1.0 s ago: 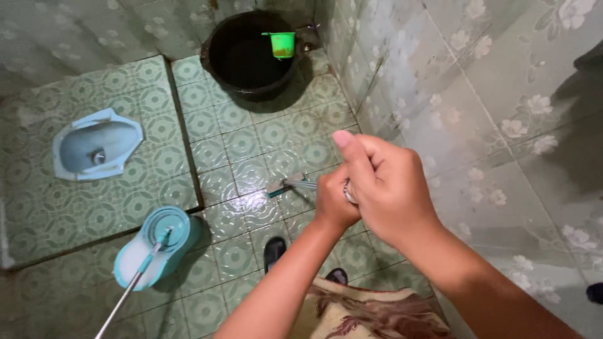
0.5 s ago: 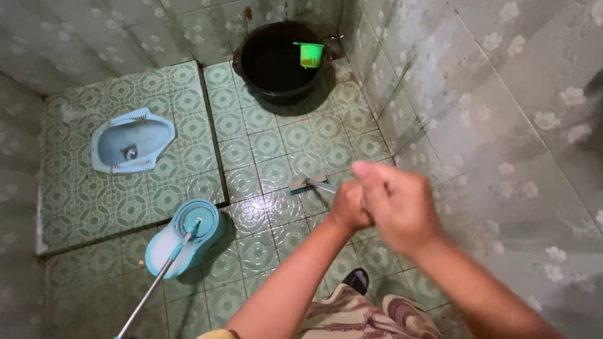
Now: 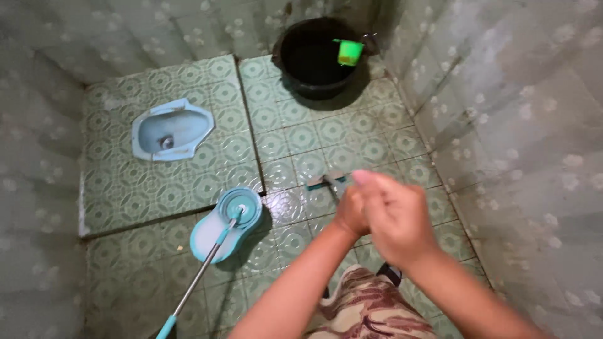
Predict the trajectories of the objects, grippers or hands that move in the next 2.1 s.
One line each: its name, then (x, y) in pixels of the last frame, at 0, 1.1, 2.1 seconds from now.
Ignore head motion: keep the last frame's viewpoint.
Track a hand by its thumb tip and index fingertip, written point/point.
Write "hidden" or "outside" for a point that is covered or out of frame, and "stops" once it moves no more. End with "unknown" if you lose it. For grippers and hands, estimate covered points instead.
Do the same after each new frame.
long-handled teal floor scrub brush: (327, 182) (314, 203) (351, 186)
left hand: (392, 200)/(392, 190) (410, 204)/(405, 194) (430, 220)/(422, 215)
right hand: (369, 175)/(368, 189) (386, 167)/(387, 200) (431, 217)/(420, 209)

